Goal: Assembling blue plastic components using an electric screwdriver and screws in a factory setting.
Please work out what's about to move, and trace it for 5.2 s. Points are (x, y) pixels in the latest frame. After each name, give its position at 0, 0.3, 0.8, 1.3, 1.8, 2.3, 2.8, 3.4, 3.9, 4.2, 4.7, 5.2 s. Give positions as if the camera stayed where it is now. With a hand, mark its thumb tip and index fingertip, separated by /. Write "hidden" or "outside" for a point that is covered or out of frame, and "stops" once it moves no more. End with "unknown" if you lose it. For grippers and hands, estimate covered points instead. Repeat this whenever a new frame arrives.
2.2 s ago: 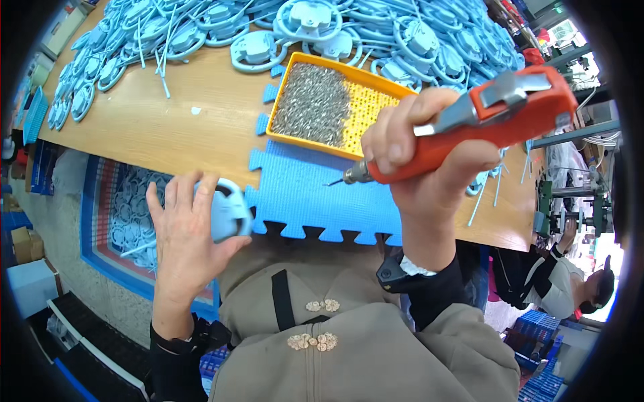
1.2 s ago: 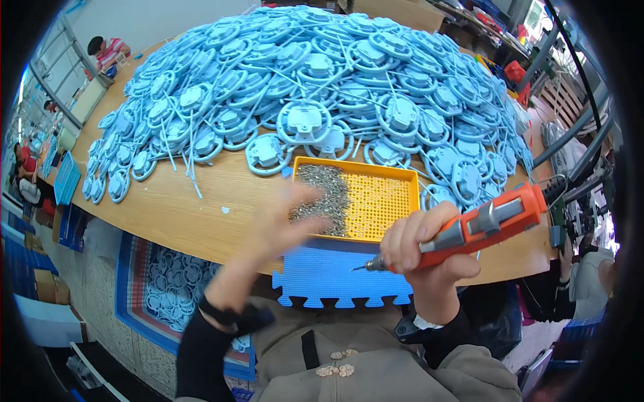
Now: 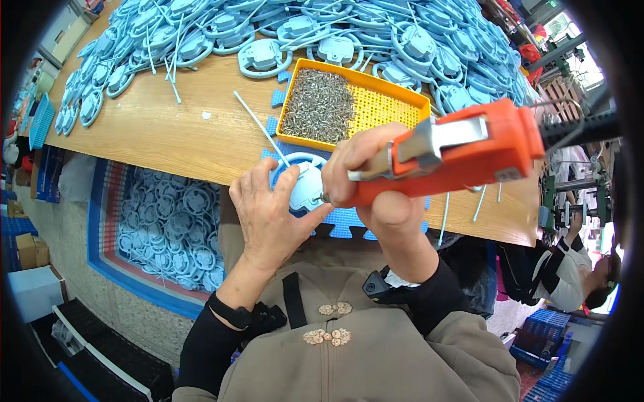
orange electric screwdriver: (443, 156) (417, 164) (561, 220) (554, 233) (511, 206) (486, 174) (477, 165) (474, 183) (471, 173) (468, 164) (473, 123) (466, 101)
blue plastic wheel with stem: (304, 185) (298, 186) (235, 192) hidden hidden hidden hidden hidden hidden hidden hidden hidden
left hand: (324, 205)/(297, 170) (317, 204)/(296, 173) (238, 204)/(212, 183) (329, 240)/(332, 202) (384, 187)/(377, 158) (395, 187)/(396, 168) (387, 187)/(391, 158) (378, 213)/(384, 165) (380, 217)/(388, 181) (389, 224)/(390, 181) (393, 194)/(391, 147) (392, 171)/(388, 132)
right hand: (387, 213)/(349, 147) (321, 225)/(324, 168) (398, 194)/(406, 126) (452, 203)/(468, 167) (437, 223)/(471, 179) (468, 242)/(473, 234) (399, 265)/(407, 256) (395, 279)/(395, 280) (424, 264)/(419, 263) (461, 225)/(459, 222) (482, 160)/(490, 153) (478, 114)/(483, 113)

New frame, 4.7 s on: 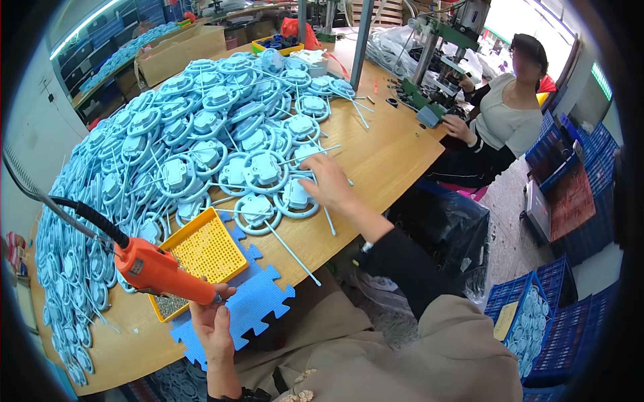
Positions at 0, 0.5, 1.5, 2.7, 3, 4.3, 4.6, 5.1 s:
orange electric screwdriver: (166, 273) (162, 256) (154, 253) stops
blue plastic wheel with stem: (301, 129) (302, 130) (121, 202) hidden hidden hidden hidden hidden
blue plastic wheel with stem: (265, 171) (265, 171) (265, 171) (265, 171) (265, 171) (297, 178) (281, 171) (158, 342)
bunch of blue plastic wheels: hidden hidden hidden hidden hidden (312, 152) (312, 152) (324, 136)
left hand: (226, 307)/(205, 280) (214, 295)/(198, 271) (170, 296)/(134, 277) (123, 277)/(115, 250) (166, 259)/(164, 226) (315, 202)/(305, 165) (301, 185)/(278, 161) (176, 367)/(162, 327)
right hand: (303, 180)/(303, 167) (282, 140)/(289, 131) (144, 208)/(146, 196) (295, 225)/(288, 167) (270, 234)/(270, 179) (329, 158)/(334, 142) (330, 164)/(337, 151) (348, 137)/(343, 133)

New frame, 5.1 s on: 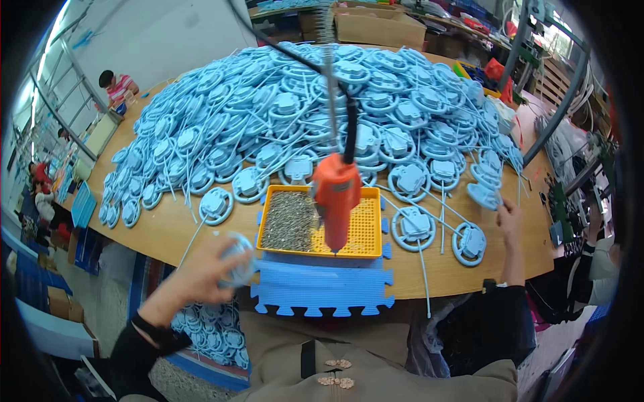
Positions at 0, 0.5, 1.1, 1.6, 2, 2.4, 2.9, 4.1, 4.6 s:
blue plastic wheel with stem: (236, 261) (216, 185) hidden hidden hidden hidden hidden hidden hidden
bunch of blue plastic wheels: (485, 193) (510, 230) (204, 195) (244, 185) stops
bunch of blue plastic wheels: hidden hidden hidden (513, 155) (513, 155) (513, 155) (507, 156) (524, 118) (260, 96)
bunch of blue plastic wheels: (414, 227) (414, 227) (414, 227) (414, 227) (414, 227) (413, 213) (414, 221) (409, 227) (409, 227)
left hand: (230, 289)/(253, 253) (203, 212)/(226, 186) (179, 224)/(173, 202) (208, 203)/(203, 179) (374, 310)/(406, 291) (415, 238)/(445, 212) (426, 238)/(433, 228) (449, 236)/(456, 222) (246, 244)/(245, 220)
right hand: (498, 205)/(495, 199) (543, 249)/(532, 240) (223, 215)/(223, 203) (333, 296)/(332, 282) (491, 202)/(496, 196) (508, 180)/(518, 167) (491, 170)/(517, 160) (543, 115)/(543, 107) (291, 72)/(284, 62)

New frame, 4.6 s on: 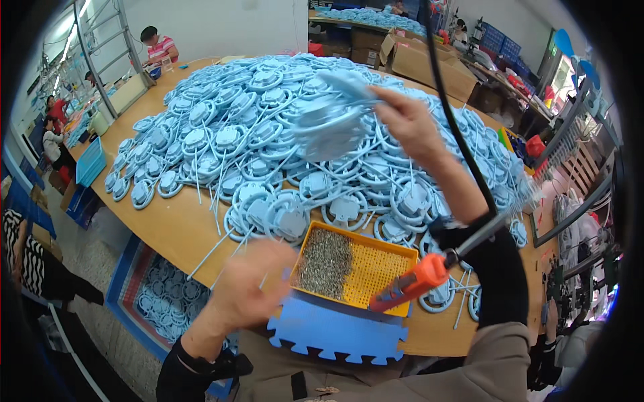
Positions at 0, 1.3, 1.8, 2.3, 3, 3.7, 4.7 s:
bunch of blue plastic wheels: (513, 255) (513, 255) (513, 255) (510, 252) (508, 248) (538, 151) hidden
left hand: (294, 294)/(299, 271) (256, 202)/(260, 161) (323, 181)/(320, 143) (257, 238)/(255, 200) (241, 270)/(230, 232) (237, 265)/(233, 223) (279, 159)/(280, 129)
right hand: (383, 112)/(375, 96) (500, 239)/(512, 238) (501, 242)/(502, 241) (495, 252)/(506, 247) (493, 241)/(502, 236) (553, 164)/(547, 158) (437, 177)/(450, 146)

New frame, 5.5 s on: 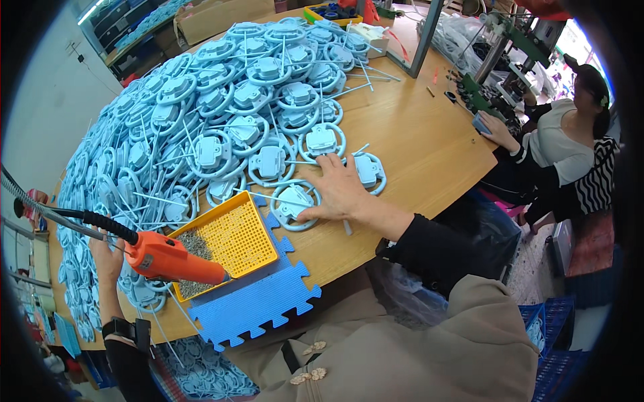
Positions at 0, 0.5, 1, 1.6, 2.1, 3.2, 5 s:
bunch of blue plastic wheels: (295, 203) (315, 196) (319, 206) (298, 118) (86, 166) hidden hidden
blue plastic wheel with stem: hidden hidden hidden hidden hidden (222, 191) (248, 297)
left hand: (119, 239)/(105, 217) (153, 294)/(135, 268) (167, 323)/(148, 301) (167, 332)/(145, 313) (131, 291)/(101, 274) (113, 232)/(100, 215) (142, 312)/(127, 303)
right hand: (306, 219)/(304, 174) (337, 190)/(320, 171) (339, 182)/(333, 179) (328, 92)/(317, 87) (96, 127)/(88, 132) (279, 184)/(271, 178) (262, 347)/(256, 344)

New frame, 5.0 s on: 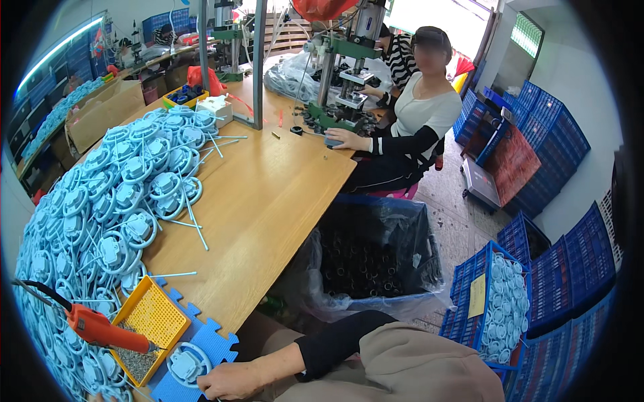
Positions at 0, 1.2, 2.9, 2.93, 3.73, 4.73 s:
blue plastic wheel with stem: hidden hidden (132, 272) (132, 272) (142, 266) (171, 232)
left hand: (112, 398)/(98, 394) (174, 400)/(140, 378) (152, 378)/(128, 369) (152, 378)/(128, 369) (154, 369)/(122, 361) (146, 376)/(120, 362)
right hand: outside/(215, 401) (203, 320)/(191, 310) (196, 325)/(175, 298) (196, 325)/(175, 298) (159, 260)/(160, 259) (399, 109)/(422, 80)

